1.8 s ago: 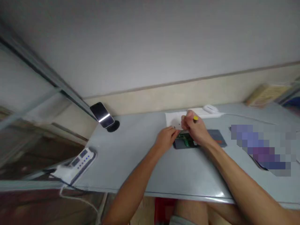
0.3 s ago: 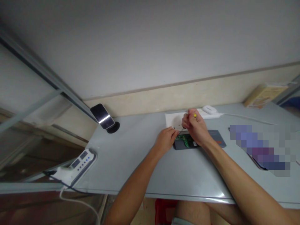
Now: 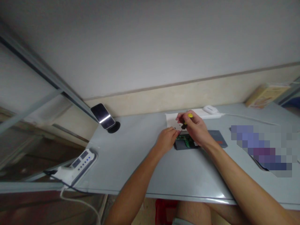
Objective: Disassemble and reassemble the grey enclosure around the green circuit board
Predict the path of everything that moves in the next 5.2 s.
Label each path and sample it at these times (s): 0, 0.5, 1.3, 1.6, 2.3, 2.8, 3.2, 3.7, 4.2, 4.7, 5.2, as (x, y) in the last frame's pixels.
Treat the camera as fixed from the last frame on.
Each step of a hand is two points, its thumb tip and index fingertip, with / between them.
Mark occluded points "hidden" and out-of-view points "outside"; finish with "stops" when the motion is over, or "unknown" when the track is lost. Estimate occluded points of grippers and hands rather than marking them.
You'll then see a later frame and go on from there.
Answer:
black and yellow screwdriver: (186, 123) (185, 123) (188, 122) (191, 122) (187, 122) (187, 121) (188, 120) (192, 122) (188, 125) stops
right hand: (185, 115)/(185, 119) (188, 117)/(187, 117) (196, 108)/(187, 112) (190, 113)/(194, 118) (195, 109)/(185, 113) (193, 109)/(185, 114) (193, 110)/(187, 114) (189, 115)/(193, 119) stops

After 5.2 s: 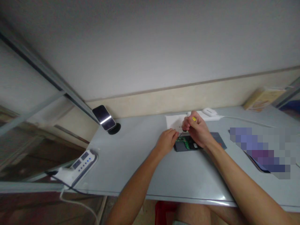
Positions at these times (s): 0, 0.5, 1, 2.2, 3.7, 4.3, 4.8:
black and yellow screwdriver: (188, 126) (188, 125) (185, 125) (212, 141) (221, 144) (202, 133) (203, 134)
grey enclosure lid: (217, 140) (217, 140) (217, 140) (208, 142) (189, 145) (184, 139) (185, 135)
left hand: (178, 133)/(177, 139) (178, 133)/(177, 139) (178, 133)/(178, 138) (183, 152)/(184, 135) (183, 153)/(180, 137) (173, 138)/(176, 141) (173, 136)/(175, 142)
right hand: (189, 118)/(191, 121) (187, 119)/(189, 122) (183, 122)/(185, 121) (211, 149)/(204, 135) (210, 140)/(204, 134) (203, 134)/(203, 131) (203, 135)/(202, 131)

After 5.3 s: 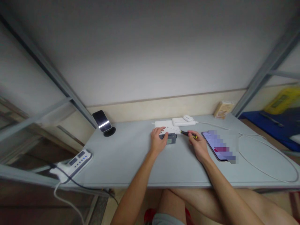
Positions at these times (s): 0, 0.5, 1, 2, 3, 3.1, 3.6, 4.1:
black and yellow screwdriver: (186, 134) (185, 135) (185, 135) (185, 136) (190, 127) (189, 127) (183, 124) (187, 124)
left hand: (166, 132)/(166, 128) (166, 132)/(167, 132) (164, 132)/(165, 132) (165, 134)/(167, 134) (174, 138)/(176, 134) stops

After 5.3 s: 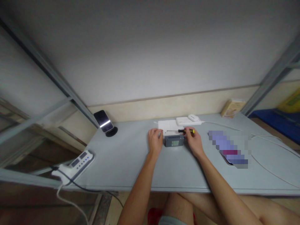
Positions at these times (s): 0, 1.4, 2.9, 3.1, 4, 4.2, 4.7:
black and yellow screwdriver: (182, 131) (183, 132) (189, 131) (188, 133) (177, 127) (172, 127) (182, 126)
left hand: (162, 132)/(163, 130) (164, 134)/(166, 133) (158, 129)/(163, 127) (163, 134)/(167, 132) (167, 139)/(170, 135) stops
right hand: (186, 127)/(184, 129) (188, 128)/(186, 130) (194, 126)/(193, 128) (193, 127)/(193, 130) (175, 125)/(175, 118) (173, 125)/(169, 121) (182, 120)/(185, 119)

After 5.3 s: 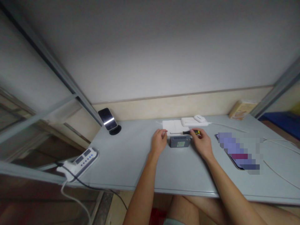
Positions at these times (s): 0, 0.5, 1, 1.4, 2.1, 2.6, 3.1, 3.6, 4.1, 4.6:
black and yellow screwdriver: (187, 133) (186, 133) (185, 133) (186, 133) (190, 132) (192, 131) (197, 132) (221, 138) (212, 134) (197, 125)
left hand: (165, 133)/(168, 132) (168, 135)/(170, 133) (168, 135)/(169, 134) (168, 135)/(168, 135) (171, 134)/(172, 133) (174, 138)/(173, 141) (180, 155)/(176, 138) (173, 139)/(174, 144) (171, 136)/(172, 144) (170, 136)/(171, 144)
right hand: (190, 130)/(191, 130) (189, 130)/(190, 130) (189, 131)/(189, 130) (189, 131)/(189, 130) (194, 129)/(194, 130) (197, 128)/(196, 129) (202, 130)/(200, 131) (229, 137)/(228, 136) (213, 133)/(214, 130) (199, 124)/(194, 119)

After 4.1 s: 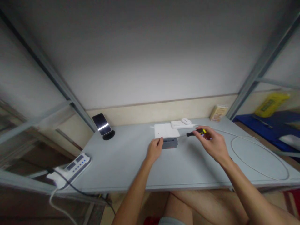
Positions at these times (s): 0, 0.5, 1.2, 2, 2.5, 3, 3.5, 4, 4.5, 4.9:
black and yellow screwdriver: (194, 133) (182, 125) (174, 131) (180, 131) (179, 131) (179, 132) (179, 133) (189, 132) (182, 129) (170, 124)
left hand: (162, 137)/(163, 145) (161, 137)/(162, 145) (162, 138)/(163, 145) (163, 130)/(164, 132) (163, 131)/(163, 131) (163, 132)/(163, 133) (164, 134)/(165, 134) (164, 135)/(167, 135) (165, 138)/(168, 137) (165, 139)/(168, 136)
right hand: (194, 131)/(196, 129) (183, 124)/(180, 121) (176, 129)/(176, 129) (183, 129)/(181, 130) (182, 129)/(180, 130) (183, 130)/(181, 130) (183, 130)/(181, 131) (193, 127)/(192, 129) (183, 124)/(184, 126) (171, 122)/(167, 113)

